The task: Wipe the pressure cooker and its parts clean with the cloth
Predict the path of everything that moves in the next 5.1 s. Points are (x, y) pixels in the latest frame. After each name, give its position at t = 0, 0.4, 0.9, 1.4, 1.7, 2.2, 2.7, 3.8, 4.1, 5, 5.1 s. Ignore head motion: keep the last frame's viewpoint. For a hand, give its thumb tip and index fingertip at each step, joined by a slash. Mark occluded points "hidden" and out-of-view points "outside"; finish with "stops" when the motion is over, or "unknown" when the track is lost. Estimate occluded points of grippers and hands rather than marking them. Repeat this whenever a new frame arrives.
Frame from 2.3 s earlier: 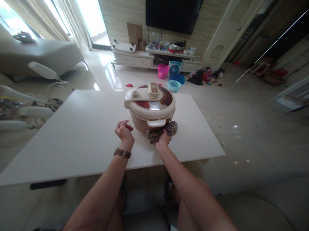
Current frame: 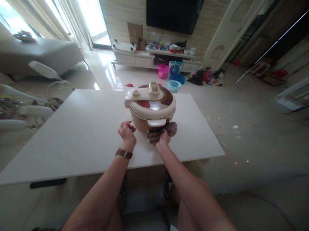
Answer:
brown patterned cloth: (162, 132) (162, 132) (162, 132) (162, 132) (162, 132) (163, 132) (164, 131) (175, 124) (178, 124) (166, 117) (165, 120)
pressure cooker body: (151, 122) (151, 122) (151, 122) (151, 122) (151, 122) (151, 122) (151, 122) (151, 121) (150, 122) (139, 131) (138, 131)
pressure cooker lid: (153, 99) (153, 99) (153, 99) (153, 99) (153, 99) (153, 99) (153, 99) (152, 99) (150, 101) (137, 105) (136, 106)
left hand: (129, 123)/(130, 122) (129, 123)/(131, 122) (130, 123)/(131, 122) (130, 123)/(131, 123) (130, 123)/(131, 122) (130, 124)/(131, 123) (129, 123)/(131, 122) (162, 121)/(164, 128) (151, 125)/(152, 131) (104, 120)/(109, 128) (104, 116)/(109, 124)
right hand: (164, 129)/(163, 128) (164, 129)/(163, 128) (163, 129)/(164, 128) (163, 130)/(163, 128) (163, 129)/(163, 129) (164, 129)/(163, 128) (159, 130)/(159, 128) (176, 123)/(176, 122) (179, 121)/(179, 121) (165, 119)/(164, 117) (163, 119)/(163, 118)

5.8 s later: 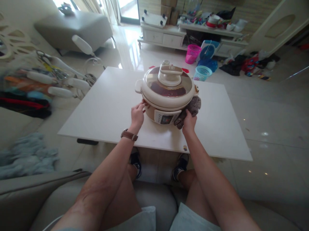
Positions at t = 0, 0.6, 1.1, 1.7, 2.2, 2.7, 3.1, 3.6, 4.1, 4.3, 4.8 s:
brown patterned cloth: (189, 110) (189, 111) (194, 94) (165, 84) (155, 113) (171, 120) (154, 92) (181, 102) (159, 106) (180, 97) (173, 124)
left hand: (144, 104)/(147, 99) (145, 101)/(147, 95) (146, 102)/(148, 95) (126, 101)/(126, 95) (113, 100)/(109, 92) (118, 99)/(110, 91) (117, 101)/(106, 94) (122, 102)/(116, 96) (120, 103)/(116, 99) (125, 103)/(121, 98) (128, 103)/(125, 99)
right hand: (187, 109)/(187, 108) (188, 109)/(188, 108) (178, 114)/(183, 99) (154, 108)/(150, 93) (157, 126)/(150, 122) (179, 128)/(169, 128) (169, 109)/(158, 98) (173, 124)/(176, 109) (162, 125)/(156, 111) (172, 119)/(175, 108) (174, 123)/(173, 121)

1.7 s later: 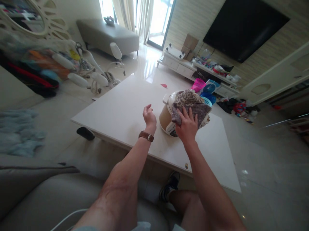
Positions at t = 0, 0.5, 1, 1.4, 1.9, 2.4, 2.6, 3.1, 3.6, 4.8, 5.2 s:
brown patterned cloth: (190, 108) (168, 126) (179, 136) (178, 110) (196, 124) (176, 122) (196, 120) (179, 140) (175, 139) (188, 136) (188, 136)
left hand: (151, 109)/(151, 105) (142, 106)/(139, 99) (146, 106)/(141, 98) (145, 108)/(138, 99) (149, 110)/(145, 104) (146, 110)/(144, 105) (150, 111)/(148, 107) (152, 112)/(150, 108) (154, 113)/(151, 109) (168, 121)/(167, 114) (168, 121)/(167, 114)
right hand: (175, 122)/(175, 110) (166, 138)/(161, 133) (184, 145)/(176, 142) (186, 127)/(180, 116) (185, 140)/(191, 128) (174, 138)/(173, 125) (185, 136)/(189, 127) (181, 139)/(180, 137) (179, 137)/(178, 134) (188, 135)/(186, 135) (187, 135)/(185, 135)

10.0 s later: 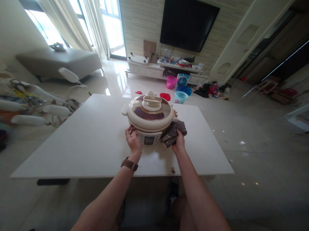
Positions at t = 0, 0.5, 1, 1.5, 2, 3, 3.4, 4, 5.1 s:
brown patterned cloth: (174, 132) (181, 140) (174, 158) (155, 161) stops
pressure cooker body: (150, 133) (150, 133) (150, 133) (150, 133) (150, 133) (150, 133) (134, 129) (109, 130) (105, 129)
pressure cooker lid: (150, 111) (150, 111) (150, 111) (150, 111) (150, 111) (150, 111) (134, 111) (106, 111) (111, 109)
left hand: (135, 132)/(132, 126) (135, 131)/(133, 126) (133, 130)/(132, 126) (133, 131)/(132, 126) (133, 131)/(132, 125) (142, 133)/(134, 123) (122, 130)/(114, 123) (98, 133)/(89, 128) (98, 132)/(90, 128)
right hand: (176, 130)/(175, 129) (187, 139)/(185, 136) (184, 152)/(183, 153) (172, 145)/(173, 141) (151, 104)/(151, 97) (144, 100)/(148, 100) (126, 99)/(133, 97) (93, 95)/(105, 94) (98, 92)/(107, 90)

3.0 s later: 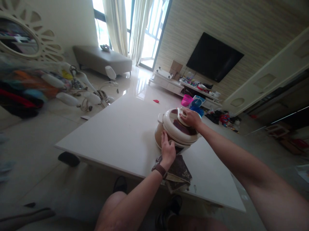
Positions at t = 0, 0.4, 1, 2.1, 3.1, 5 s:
pressure cooker body: (173, 141) (163, 135) (145, 129) stops
pressure cooker lid: (181, 124) (169, 120) (148, 114) (149, 112) (151, 110) (197, 144)
left hand: (172, 141)/(164, 130) (157, 134)/(150, 125) (138, 130)/(131, 123) (139, 129)/(131, 124) (139, 129)/(131, 123) (178, 144)/(178, 143)
right hand: (179, 114)/(181, 114) (166, 108)/(170, 109) (144, 99)/(150, 100) (147, 97)/(151, 97) (149, 95)/(154, 95) unknown

